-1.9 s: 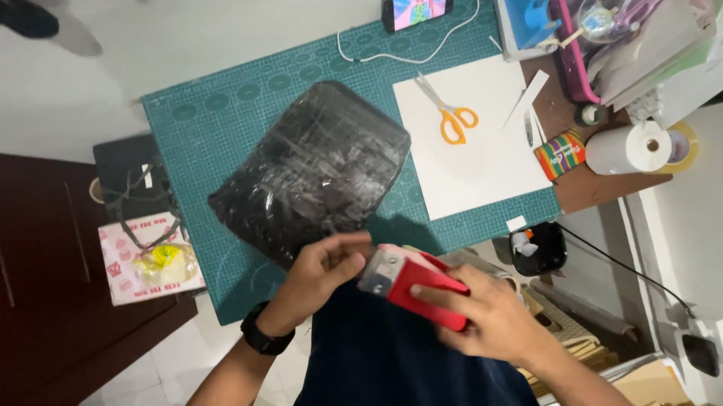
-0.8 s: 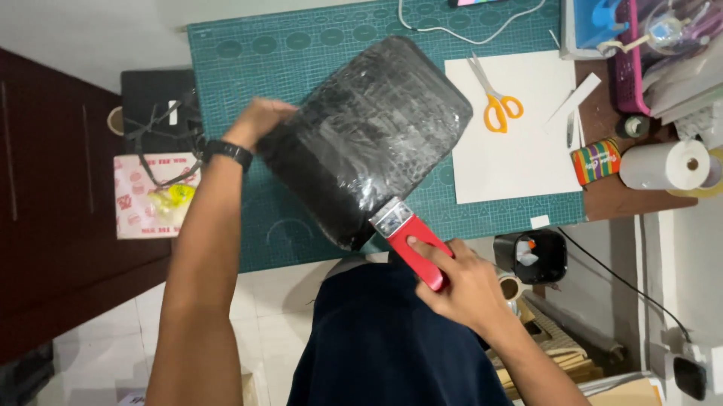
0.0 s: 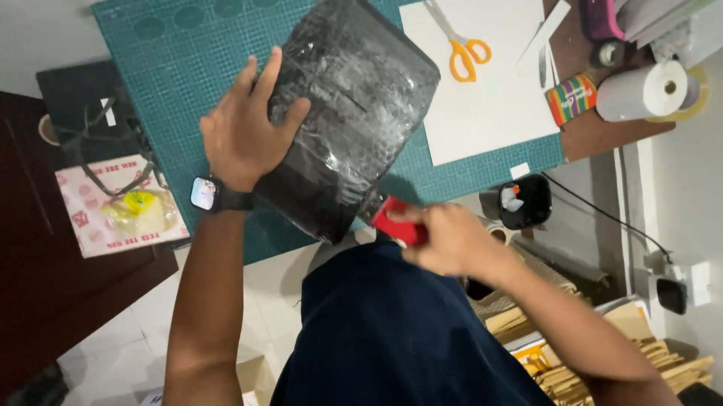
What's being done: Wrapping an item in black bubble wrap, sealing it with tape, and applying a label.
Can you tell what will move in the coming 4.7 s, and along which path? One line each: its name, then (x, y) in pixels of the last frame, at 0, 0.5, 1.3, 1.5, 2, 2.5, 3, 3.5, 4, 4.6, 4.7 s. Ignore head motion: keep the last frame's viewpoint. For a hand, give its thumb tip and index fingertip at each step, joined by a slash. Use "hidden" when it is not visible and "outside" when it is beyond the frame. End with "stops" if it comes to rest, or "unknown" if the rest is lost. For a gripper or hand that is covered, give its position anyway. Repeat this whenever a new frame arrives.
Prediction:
black bubble-wrapped package: (342, 116) (318, 117) (318, 117) (318, 117) (324, 111) (342, 124) (323, 105) (325, 109) (328, 96) (327, 122) (320, 134)
red tape dispenser: (398, 220) (410, 277) (366, 269) (354, 244) (379, 251) (376, 232) (449, 195) (493, 130) stops
left hand: (306, 101)/(275, 50) (345, 243)/(349, 208) (169, 85)/(179, 105) (228, 104)/(229, 101) (272, 107)/(248, 66) (288, 119)/(254, 78) (363, 212)/(378, 175) (394, 168)/(420, 112) (348, 166)/(308, 122) (196, 121)/(227, 117) (176, 110)/(184, 103)
right hand: (405, 248)/(390, 220) (427, 313)/(409, 278) (379, 300)/(361, 266) (370, 277)/(353, 247) (395, 291)/(380, 257) (376, 261)/(369, 228) (446, 221)/(449, 194) (467, 151)/(475, 126) (455, 102)/(463, 76) (425, 46)/(418, 29) (423, 69)/(411, 64)

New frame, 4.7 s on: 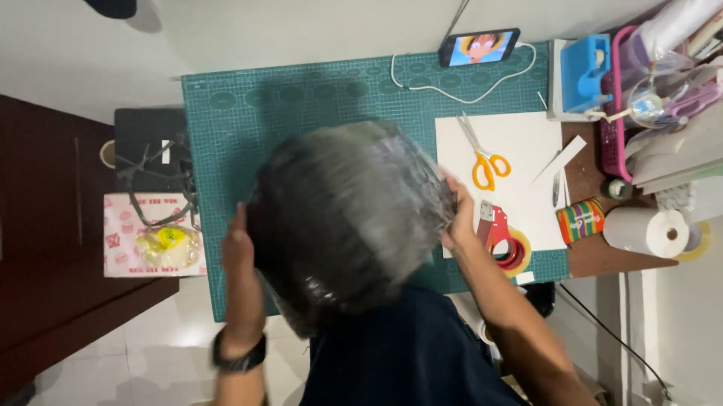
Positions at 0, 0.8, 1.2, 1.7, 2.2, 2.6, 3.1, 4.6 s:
black bubble-wrapped package: (348, 223) (344, 246) (346, 241) stops
white paper strip: (561, 159) (569, 162) (574, 137) (330, 281) (339, 277) (339, 313) (325, 312) (329, 297)
black and clear pen: (556, 189) (556, 189) (556, 189) (556, 189) (562, 168) (448, 272) (440, 246) (416, 247)
left hand: (244, 226)/(246, 200) (329, 272)/(306, 231) (337, 283)/(300, 249) (349, 280)/(332, 264) (346, 278)/(332, 270) (353, 287)/(326, 317) (340, 292)/(332, 314) (339, 287)/(337, 308)
right hand: (448, 184)/(438, 175) (538, 177)/(548, 188) (544, 172)/(549, 180) (485, 201)/(479, 208) (573, 159)/(571, 166) (380, 276)/(393, 277) (363, 254)/(377, 245) (338, 268)/(369, 275)

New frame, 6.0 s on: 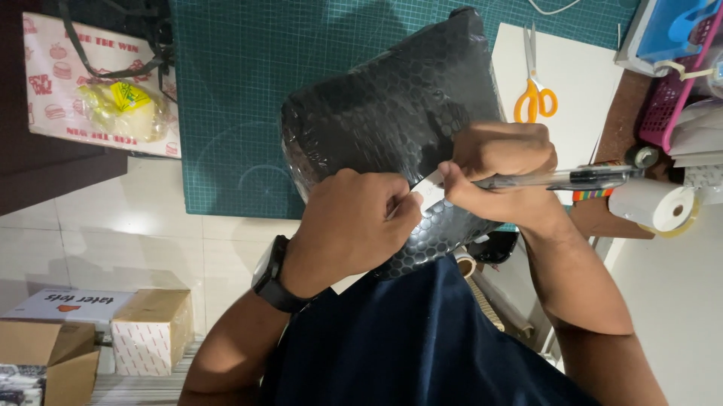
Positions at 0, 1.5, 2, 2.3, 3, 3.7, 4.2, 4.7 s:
white paper strip: (416, 200) (416, 197) (418, 198) (419, 196) (419, 197) (398, 211) (342, 208) (305, 203)
black and clear pen: (556, 179) (549, 178) (564, 176) (570, 172) (588, 163) (650, 110) (595, 148) (588, 130)
left hand: (409, 197)/(398, 218) (410, 197)/(395, 220) (411, 200)/(396, 222) (412, 199)/(396, 221) (408, 196)/(393, 222) (417, 195)/(379, 225) (416, 204)/(375, 226) (390, 199)/(383, 229)
right hand: (432, 163)/(476, 193) (436, 152)/(484, 187) (443, 151)/(482, 187) (445, 150)/(487, 184) (450, 145)/(492, 180) (554, 89)/(584, 110) (564, 155)/(589, 146) (531, 108)/(538, 90)

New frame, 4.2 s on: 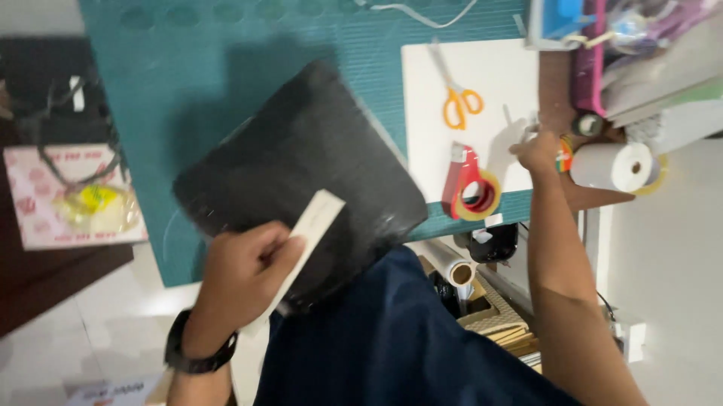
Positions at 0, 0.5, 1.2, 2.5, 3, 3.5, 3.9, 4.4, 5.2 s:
red tape dispenser: (469, 186) (469, 186) (469, 186) (469, 186) (469, 186) (469, 186) (469, 186) (471, 183) (503, 202)
orange-handled scissors: (455, 92) (448, 91) (454, 286) (354, 305) (373, 296) (503, 129) stops
white paper strip: (296, 250) (261, 254) (289, 238) (334, 239) (316, 245) (425, 281) (416, 232) (407, 184) hidden
black and clear pen: (531, 131) (518, 118) stops
small white paper label: hidden hidden hidden hidden (343, 230) (343, 230) (343, 230) (350, 222) (314, 213)
left hand: (300, 241)/(265, 270) (281, 242)/(286, 270) (307, 247)/(308, 278) (316, 261)/(310, 293) (295, 267)/(290, 299) (470, 307)/(470, 288) (510, 207)/(521, 188) (371, 254)/(369, 222) (237, 206)/(242, 173)
right hand: (507, 144)/(527, 130) (457, 112)/(458, 94) (498, 353)/(428, 265) (372, 366)/(345, 299) (382, 323)/(364, 292) (505, 142)/(510, 130) (504, 143)/(508, 137) (442, 207)/(463, 195) (493, 225)/(507, 204)

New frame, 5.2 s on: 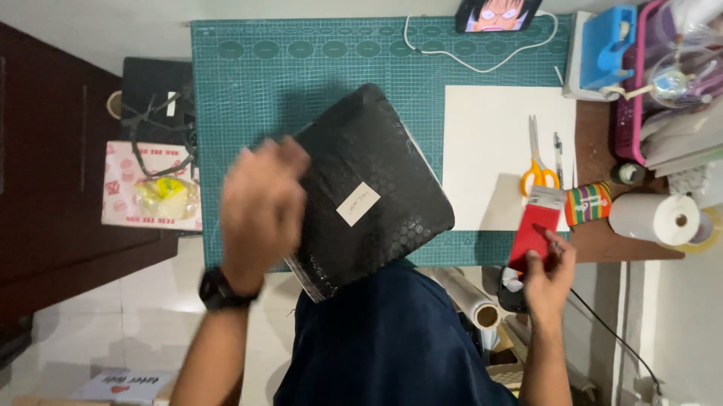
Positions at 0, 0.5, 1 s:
black bubble-wrapped package: (356, 192) (349, 198) (360, 210)
red tape dispenser: (535, 231) (471, 194) (437, 73)
left hand: (297, 183)/(306, 156) (256, 137)/(292, 145) (295, 285)/(310, 274)
right hand: (524, 251)/(540, 232) (419, 231)/(460, 199) (405, 131)/(427, 86)

